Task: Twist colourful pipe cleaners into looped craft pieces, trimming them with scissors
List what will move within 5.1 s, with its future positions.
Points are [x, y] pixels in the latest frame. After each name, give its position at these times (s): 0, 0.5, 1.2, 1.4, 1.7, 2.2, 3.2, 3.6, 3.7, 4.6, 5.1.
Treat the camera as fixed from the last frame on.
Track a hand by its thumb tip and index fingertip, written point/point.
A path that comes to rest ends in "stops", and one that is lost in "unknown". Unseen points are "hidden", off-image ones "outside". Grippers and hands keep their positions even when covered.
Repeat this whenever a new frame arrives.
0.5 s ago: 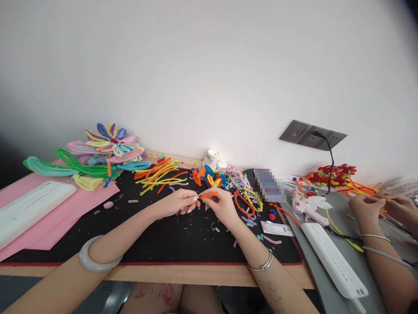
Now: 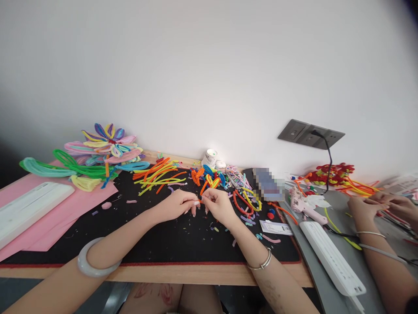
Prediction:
orange pipe cleaner piece: [202, 194] [201, 189] [193, 197] [194, 197] [194, 196] [193, 192] [197, 198] [198, 200] [199, 201] [197, 189] [192, 180]
left hand: [199, 203]/[197, 213] [198, 195]/[198, 201] [198, 194]/[199, 192] [199, 195]/[199, 196] [199, 193]/[200, 196] [193, 190]/[201, 186] [199, 196]/[195, 200] [199, 199]/[198, 202] [199, 199]/[197, 202] [196, 189]/[192, 192] [190, 180]/[187, 183]
right hand: [202, 198]/[204, 205] [208, 191]/[208, 194] [197, 203]/[200, 192] [199, 205]/[199, 193] [202, 204]/[199, 194] [203, 194]/[204, 198] [201, 197]/[202, 196] [202, 198]/[201, 198] [203, 197]/[202, 199] [200, 200]/[197, 197] [216, 183]/[212, 191]

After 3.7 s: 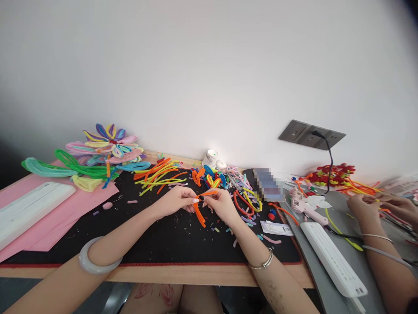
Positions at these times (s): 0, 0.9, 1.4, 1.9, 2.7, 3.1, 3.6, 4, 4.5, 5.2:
orange pipe cleaner piece: [199, 201] [198, 190] [193, 181] [197, 186] [200, 188] [202, 193] [202, 199] [203, 198] [201, 200] [201, 195]
left hand: [199, 200]/[198, 203] [196, 190]/[193, 193] [190, 180]/[188, 184] [194, 184]/[191, 188] [198, 190]/[197, 194] [202, 202]/[196, 212] [203, 202]/[200, 211] [204, 201]/[201, 209] [204, 205]/[198, 216] [200, 198]/[194, 205]
right hand: [203, 197]/[203, 200] [201, 200]/[197, 197] [217, 184]/[213, 191] [210, 187]/[208, 197] [207, 191]/[207, 194] [206, 193]/[205, 195] [203, 196]/[207, 198] [202, 197]/[207, 199] [203, 194]/[205, 201] [208, 190]/[210, 194]

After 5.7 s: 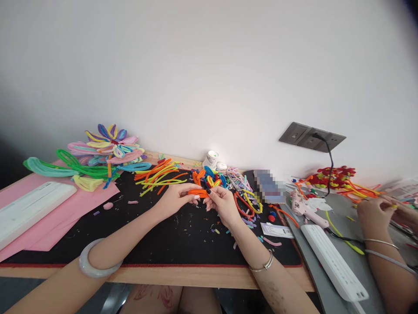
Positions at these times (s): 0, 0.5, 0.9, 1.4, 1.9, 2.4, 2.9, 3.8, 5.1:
orange pipe cleaner piece: [199, 193] [197, 194] [197, 200] [200, 200] [200, 200] [199, 206] [202, 203] [194, 211] [201, 203]
left hand: [198, 196]/[202, 188] [197, 195]/[201, 191] [199, 202]/[201, 205] [198, 199]/[193, 210] [197, 200]/[194, 207] [202, 201]/[196, 213] [198, 202]/[195, 212] [204, 203]/[197, 214] [203, 200]/[199, 211]
right hand: [208, 191]/[209, 195] [207, 192]/[207, 195] [203, 198]/[206, 201] [204, 197]/[204, 199] [203, 196]/[205, 207] [206, 198]/[210, 207] [205, 195]/[205, 207] [208, 200]/[209, 209] [207, 196]/[211, 204]

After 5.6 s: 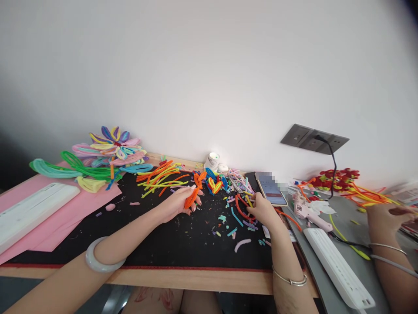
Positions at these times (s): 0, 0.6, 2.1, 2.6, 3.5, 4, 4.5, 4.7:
orange pipe cleaner piece: [192, 197] [191, 197] [192, 190] [193, 190] [195, 192] [194, 191] [199, 202] [199, 203]
scissors with red and yellow handles: [246, 201] [254, 186] [214, 205] [215, 207] [216, 210] [237, 201] [247, 203] [247, 203]
left hand: [197, 187]/[202, 195] [200, 191]/[197, 195] [196, 188]/[195, 195] [197, 189]/[196, 195] [198, 191]/[197, 197] [197, 188]/[200, 190] [202, 203]/[206, 200] [205, 206]/[205, 201]
right hand: [251, 206]/[252, 200] [251, 195]/[254, 196] [213, 213]/[222, 213] [213, 215]/[222, 219] [212, 214]/[221, 218] [233, 197]/[240, 201] [223, 202]/[222, 202] [212, 207]/[211, 214]

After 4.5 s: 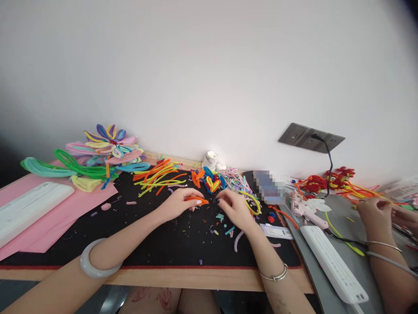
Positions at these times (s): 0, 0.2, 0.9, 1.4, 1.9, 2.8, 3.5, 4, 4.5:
orange pipe cleaner piece: [197, 201] [197, 201] [201, 198] [201, 198] [202, 200] [200, 199] [203, 187] [202, 178] [202, 178]
left hand: [200, 201]/[204, 198] [203, 205]/[204, 199] [202, 195]/[198, 203] [202, 196]/[195, 204] [198, 196]/[190, 208] [195, 195]/[188, 203] [180, 177]/[180, 177] [167, 180]/[168, 178] [169, 170]/[172, 171]
right hand: [221, 200]/[220, 200] [210, 205]/[209, 213] [214, 202]/[214, 210] [212, 203]/[212, 211] [213, 203]/[213, 210] [210, 205]/[210, 211] [213, 196]/[212, 203] [212, 186]/[211, 197] [216, 187]/[213, 199]

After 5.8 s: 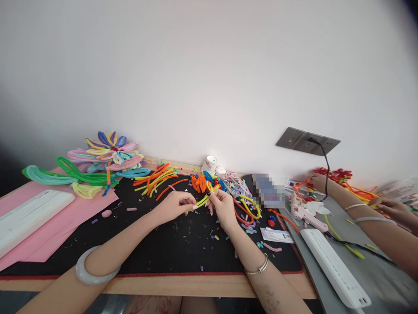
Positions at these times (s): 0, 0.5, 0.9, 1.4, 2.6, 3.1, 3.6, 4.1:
pair of yellow pipe cleaners: [203, 201] [204, 199] [200, 193] [203, 202] [189, 209] [188, 208] [199, 189] [189, 193]
left hand: [197, 206]/[196, 208] [195, 203]/[194, 207] [183, 184]/[185, 181] [197, 203]/[194, 211] [183, 191]/[182, 196] [181, 189]/[179, 195] [180, 189]/[178, 196] [197, 197]/[198, 196]
right hand: [209, 192]/[212, 200] [214, 190]/[217, 198] [219, 188]/[221, 197] [205, 198]/[210, 204] [204, 200]/[207, 203] [206, 199]/[208, 202] [215, 191]/[217, 196] [205, 197]/[208, 199]

